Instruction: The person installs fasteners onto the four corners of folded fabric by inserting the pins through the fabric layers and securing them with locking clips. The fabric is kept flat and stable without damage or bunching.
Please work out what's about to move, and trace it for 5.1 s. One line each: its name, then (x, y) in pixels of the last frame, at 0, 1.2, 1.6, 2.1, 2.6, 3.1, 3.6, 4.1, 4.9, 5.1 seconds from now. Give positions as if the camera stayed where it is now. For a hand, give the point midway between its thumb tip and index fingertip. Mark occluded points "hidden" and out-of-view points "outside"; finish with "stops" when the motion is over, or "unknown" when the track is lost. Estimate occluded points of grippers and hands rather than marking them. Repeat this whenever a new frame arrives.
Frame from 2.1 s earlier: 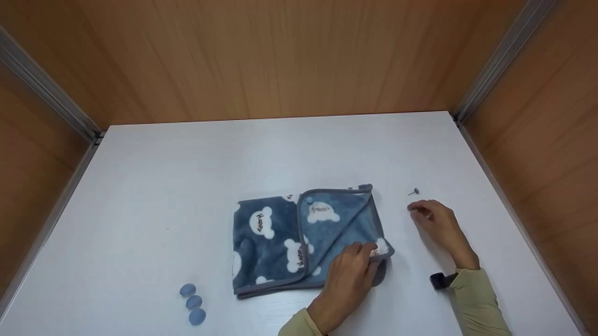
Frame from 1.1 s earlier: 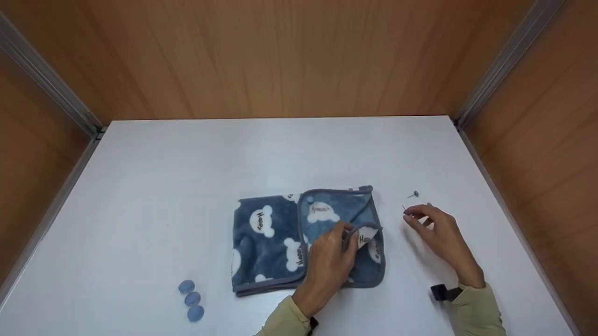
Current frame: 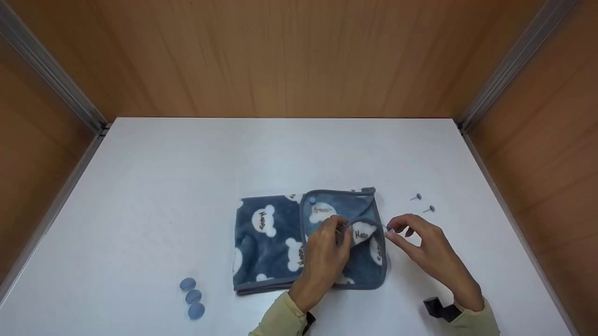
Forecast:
blue-headed fastener pin: (390, 231) (366, 241) (369, 238) (368, 236) hidden hidden hidden hidden hidden hidden
left hand: (346, 226) (358, 232) (362, 237) (364, 239) (339, 239) (318, 242) (299, 245) (278, 249) (247, 259) (237, 262)
right hand: (384, 232) (365, 235) (363, 240) (364, 242) (363, 245) (363, 248) stops

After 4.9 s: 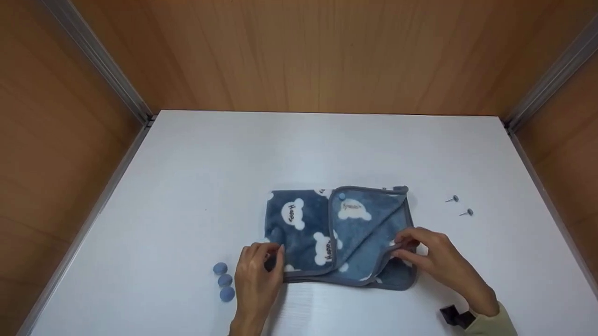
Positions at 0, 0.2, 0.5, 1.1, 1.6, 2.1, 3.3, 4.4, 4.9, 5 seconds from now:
round blue locking cap: (220, 268) (220, 268) (220, 268) hidden hidden (229, 260) (254, 249) (294, 239) (309, 237) (312, 236)
left hand: (276, 249) (266, 251) (254, 254) (231, 256) (225, 262) (229, 257) (255, 244) (293, 234) (309, 233) (312, 232)

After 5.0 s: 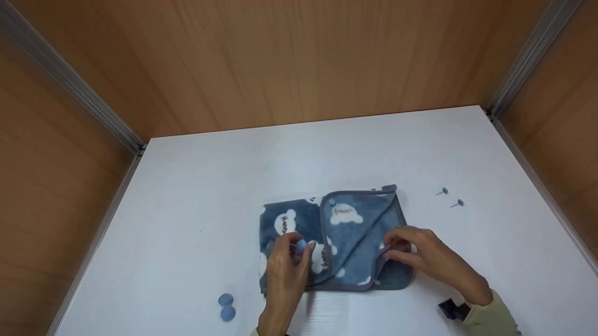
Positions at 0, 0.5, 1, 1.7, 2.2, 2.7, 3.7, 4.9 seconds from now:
round blue locking cap: (301, 245) (321, 243) (345, 245) (362, 246) (368, 246) (377, 243) (370, 227) (344, 199)
left hand: (304, 241) (325, 239) (348, 243) (362, 243) (364, 240) (376, 241) (360, 247) (331, 227)
right hand: (380, 252) (379, 249) (378, 250) (377, 251) (377, 251) (379, 248) (374, 234) (349, 207)

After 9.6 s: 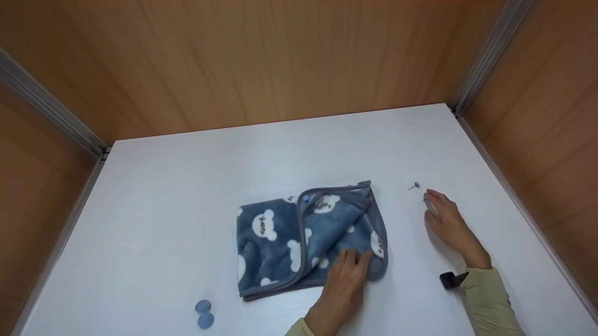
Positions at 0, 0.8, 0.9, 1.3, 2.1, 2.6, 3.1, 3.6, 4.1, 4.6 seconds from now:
blue-headed fastener pin: (427, 199) (428, 210) (429, 210) (424, 213) (414, 213) (403, 216) (386, 227) (373, 238) hidden hidden
left hand: (359, 261) (362, 254) (362, 252) (359, 247) (348, 241) (341, 237) (338, 233) (337, 232) (342, 234) (348, 237)
right hand: (422, 203) (421, 211) (420, 211) (419, 215) (407, 214) (396, 218) (382, 229) (370, 241) (361, 250) (356, 241)

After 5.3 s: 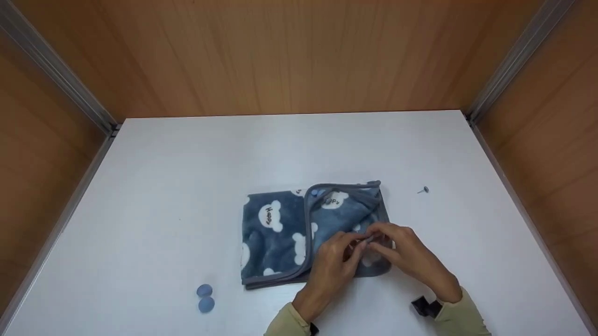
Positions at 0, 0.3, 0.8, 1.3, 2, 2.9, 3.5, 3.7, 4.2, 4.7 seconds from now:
round blue locking cap: (205, 290) (205, 290) (205, 290) (205, 290) (205, 290) (207, 281) (208, 275) (209, 275) (214, 273) (220, 271)
left hand: (360, 240) (350, 242) (325, 240) (300, 241) (257, 250) (220, 267) (203, 278) (205, 279) (210, 269) (224, 262)

